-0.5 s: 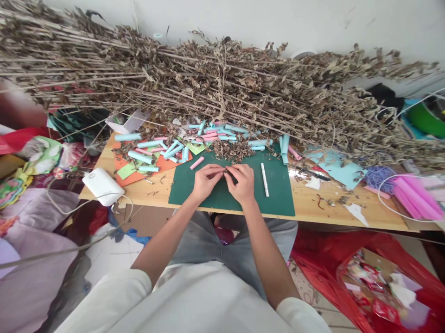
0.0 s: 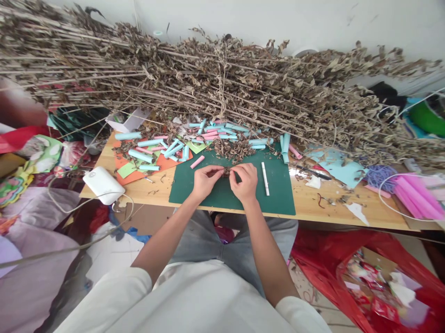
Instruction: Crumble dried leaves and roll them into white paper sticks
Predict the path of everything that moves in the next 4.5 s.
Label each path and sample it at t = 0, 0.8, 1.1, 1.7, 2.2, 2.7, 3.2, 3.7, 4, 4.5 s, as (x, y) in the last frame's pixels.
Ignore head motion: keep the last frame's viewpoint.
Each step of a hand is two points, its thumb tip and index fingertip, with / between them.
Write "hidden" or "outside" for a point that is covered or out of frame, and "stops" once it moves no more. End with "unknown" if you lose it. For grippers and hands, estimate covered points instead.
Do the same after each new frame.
small clump of crumbled dried leaves: (227, 171) (227, 170) (227, 171) (227, 170) (227, 170) (225, 172) (226, 171) (226, 170) (226, 171) (226, 161)
left hand: (225, 172)/(223, 169) (225, 172)/(225, 169) (226, 173)/(225, 172) (225, 173)/(225, 172) (226, 173)/(226, 172) (222, 170)/(223, 169) (223, 170)/(227, 169) (218, 170)/(225, 167) (217, 166)/(222, 164) (207, 160)/(213, 162)
right hand: (232, 172)/(229, 172) (229, 172)/(226, 173) (229, 173)/(226, 174) (229, 173)/(226, 173) (229, 173)/(227, 174) (231, 174)/(230, 175) (231, 171)/(227, 168) (233, 171)/(228, 171) (240, 165)/(235, 162) (221, 168)/(224, 167)

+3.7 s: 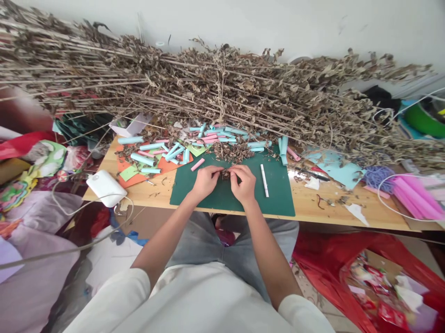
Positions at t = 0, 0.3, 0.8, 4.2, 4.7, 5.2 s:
small clump of crumbled dried leaves: (225, 173) (226, 174) (226, 164) hidden hidden hidden
left hand: (218, 173)/(225, 170) (217, 169)/(222, 167) (207, 163)/(213, 165) (210, 147)/(230, 137) (210, 146)/(227, 136) unknown
right hand: (232, 173)/(228, 174) (239, 168)/(234, 165) (220, 171)/(223, 170) (217, 154)/(233, 130) (216, 153)/(230, 131) (217, 155)/(231, 134)

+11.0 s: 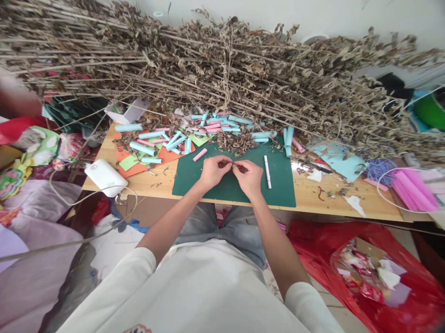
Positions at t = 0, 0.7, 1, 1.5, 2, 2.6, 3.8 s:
left hand: (231, 165)/(232, 163) (229, 162)/(230, 159) (230, 165)/(231, 161) (229, 165)/(232, 163) (230, 165)/(230, 164) (231, 165)/(229, 164) (222, 160)/(227, 161)

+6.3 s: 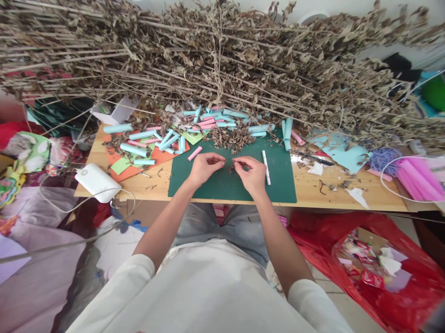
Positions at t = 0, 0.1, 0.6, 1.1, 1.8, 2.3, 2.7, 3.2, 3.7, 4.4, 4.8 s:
small clump of crumbled dried leaves: (232, 166) (230, 165) (227, 166) (224, 167) (226, 175) (226, 175) (226, 175) (226, 175) (226, 175) (224, 171) (230, 168)
left hand: (227, 164)/(226, 161) (226, 164)/(226, 161) (225, 165)/(227, 166) (219, 172)/(226, 158) (214, 158)/(220, 155) (212, 160)/(213, 154) (215, 144)/(218, 138) (216, 154)/(220, 149) (220, 156)/(224, 156) (201, 156)/(195, 147) (205, 154)/(204, 153)
right hand: (235, 163)/(231, 161) (233, 164)/(230, 160) (232, 166)/(229, 162) (236, 164)/(227, 162) (242, 161)/(235, 159) (240, 160)/(237, 155) (239, 140)/(237, 137) (243, 135)/(238, 134) (237, 159)/(234, 152) (233, 168)/(229, 168) (239, 162)/(238, 163)

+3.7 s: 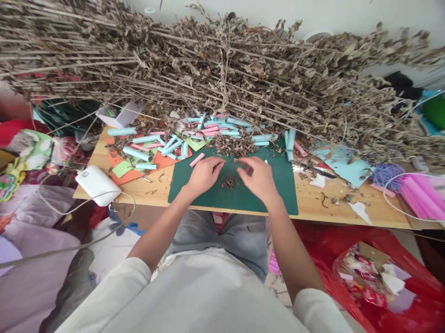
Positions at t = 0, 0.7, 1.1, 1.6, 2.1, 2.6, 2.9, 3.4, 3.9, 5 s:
pink paper tube: (197, 160) (197, 160) (206, 158) (226, 167) stops
small clump of crumbled dried leaves: (229, 183) (226, 179) (232, 176) (233, 169) (229, 171) (228, 172) (230, 169) hidden hidden (231, 177)
left hand: (222, 163)/(226, 163) (203, 163)/(198, 154) (207, 161)/(206, 159) (228, 169)/(228, 166) (228, 170)/(227, 168) stops
right hand: (239, 168)/(237, 160) (234, 176)/(231, 176) (241, 171)/(240, 171) (237, 164)/(239, 162) (232, 166)/(228, 165) (231, 166)/(228, 167) (226, 170)/(233, 158) (231, 169)/(230, 165) (232, 165)/(229, 166) (266, 170)/(268, 174)

